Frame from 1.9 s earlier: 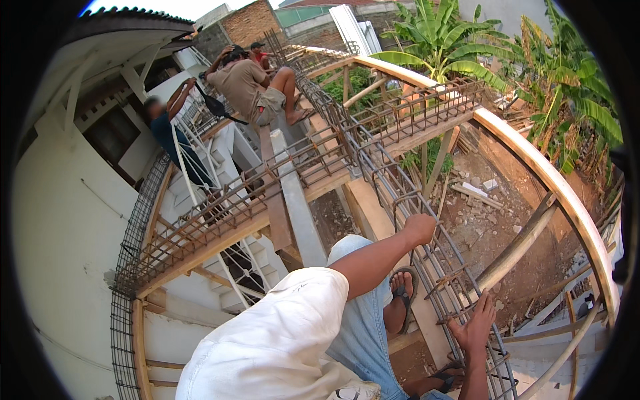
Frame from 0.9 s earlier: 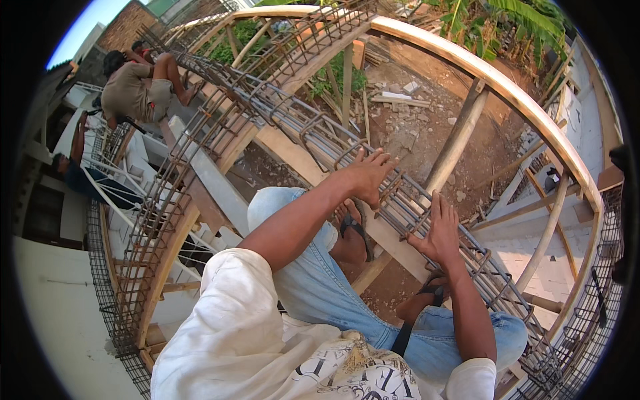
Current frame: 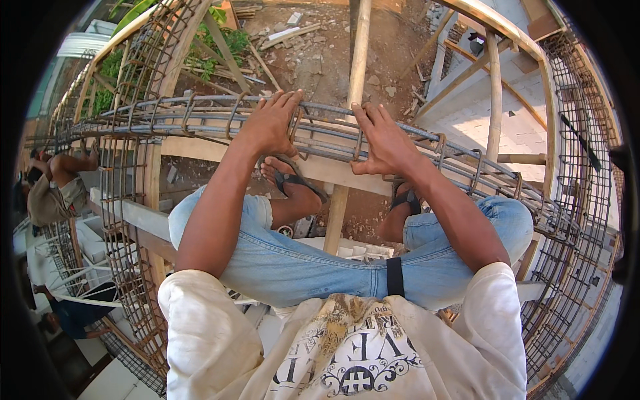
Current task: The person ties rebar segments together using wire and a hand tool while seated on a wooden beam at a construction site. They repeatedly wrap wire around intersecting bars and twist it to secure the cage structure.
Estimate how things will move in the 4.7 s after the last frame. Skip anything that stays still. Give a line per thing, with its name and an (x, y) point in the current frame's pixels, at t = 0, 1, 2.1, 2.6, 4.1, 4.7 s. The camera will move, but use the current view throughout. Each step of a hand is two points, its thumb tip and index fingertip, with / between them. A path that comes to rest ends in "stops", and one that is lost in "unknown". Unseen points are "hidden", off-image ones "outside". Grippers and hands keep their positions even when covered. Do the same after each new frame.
left hand: (290, 154)/(298, 90) (352, 177)/(363, 101) (359, 171)/(368, 100) (355, 172)/(367, 99) (282, 154)/(309, 86) (290, 153)/(305, 97)
right hand: (358, 164)/(359, 105) (423, 187)/(433, 123) (418, 176)/(424, 115) (414, 179)/(427, 119) (397, 182)/(417, 110) (356, 168)/(362, 115)

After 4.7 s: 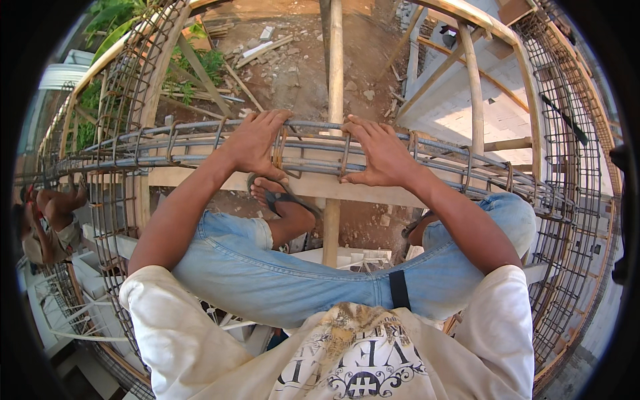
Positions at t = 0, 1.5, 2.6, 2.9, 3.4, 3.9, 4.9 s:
left hand: (279, 173)/(287, 115) (274, 170)/(278, 114) (227, 169)/(232, 116) (226, 168)/(227, 115) (227, 173)/(224, 110) (274, 177)/(272, 112) (274, 171)/(277, 112)
right hand: (347, 182)/(346, 127) (334, 177)/(332, 124) unknown

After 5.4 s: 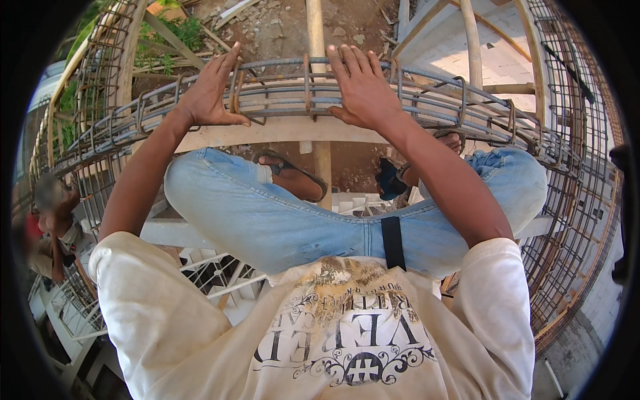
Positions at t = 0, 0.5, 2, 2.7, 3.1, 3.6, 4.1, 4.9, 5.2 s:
rusty rebar stirrup: (236, 89) (244, 82) (401, 90) stops
left hand: (246, 123)/(238, 46) (249, 126)/(248, 52) (233, 215)/(217, 249) (231, 217)/(218, 252) (242, 214)/(228, 245) (242, 219)/(224, 252) (267, 216)/(247, 243) (382, 131)/(367, 117) (479, 140)/(471, 123)
right hand: (333, 103)/(332, 50) (342, 97)/(324, 55) (331, 99)/(330, 51) (329, 106)/(331, 61) (333, 109)/(337, 62) (316, 97)/(323, 58) (325, 100)/(328, 60) (510, 150)/(524, 149) (508, 148)/(507, 148)

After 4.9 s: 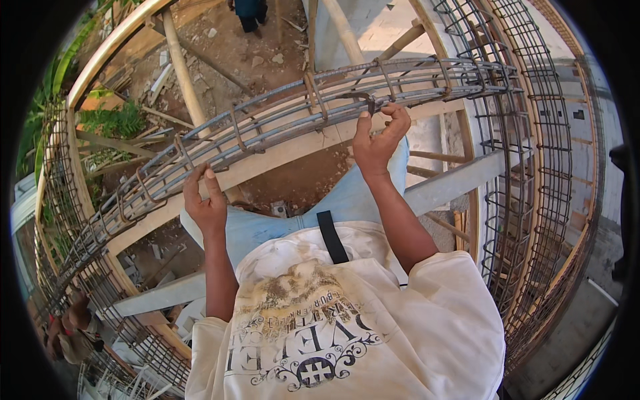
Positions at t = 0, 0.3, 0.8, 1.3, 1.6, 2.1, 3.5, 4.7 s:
dark steel pincers: (360, 100) (363, 97) (485, 134) (351, 148) (343, 150) (344, 147) (348, 159) (350, 155)
left hand: (195, 188)/(187, 182) (309, 129)/(296, 117) (308, 123)/(297, 118) (306, 122)/(300, 111) (314, 159)/(313, 145) (317, 126)/(315, 119) (322, 124)/(316, 113) (320, 125)/(316, 114)
right hand: (333, 119)/(352, 106) (362, 110)/(367, 110) (503, 147)/(472, 121) (347, 146)/(347, 144) (343, 156)/(342, 154) (350, 156)/(345, 150) (338, 159)/(339, 161) (345, 160)/(351, 173)

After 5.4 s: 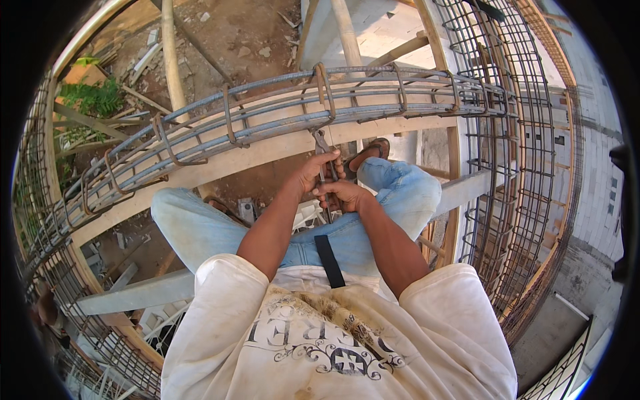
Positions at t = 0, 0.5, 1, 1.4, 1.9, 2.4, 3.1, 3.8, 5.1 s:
dark steel pincers: (327, 165) (328, 162) (328, 165) (324, 167) (301, 189) (275, 175) (448, 99) (370, 99) (371, 107)
left hand: (336, 150)/(338, 162) (335, 148)/(339, 158) (339, 150)/(341, 157) (339, 151)/(331, 160) (296, 187)/(286, 190) (273, 185)/(268, 175) (218, 152)/(196, 134) (193, 133)/(187, 140) (172, 140)/(168, 154)
right hand: (314, 192)/(315, 193) (321, 191)/(336, 180) (318, 193)/(325, 198) (310, 197)/(317, 201) (302, 201)/(312, 190) (272, 184)/(275, 177) (440, 107)/(430, 104) (366, 112)/(378, 109) (179, 170)/(161, 119)

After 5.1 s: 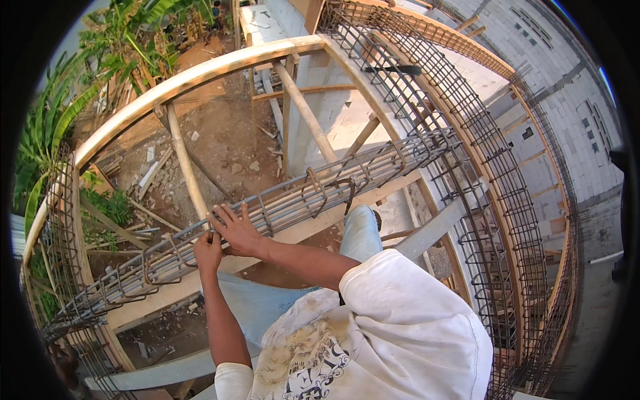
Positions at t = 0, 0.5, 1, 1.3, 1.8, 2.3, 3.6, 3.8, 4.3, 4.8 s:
left hand: (219, 231)/(216, 242) (209, 229)/(202, 240) (246, 184)/(240, 195) (246, 191)/(233, 198) (242, 194)/(234, 204) (362, 154)/(345, 152) (358, 154)/(352, 166) stops
right hand: (226, 253)/(211, 215) (258, 242)/(255, 211) (401, 243)/(404, 237) (398, 248)/(399, 245) (400, 249)/(398, 241) (435, 188)/(438, 183) (411, 81)/(408, 80) stops

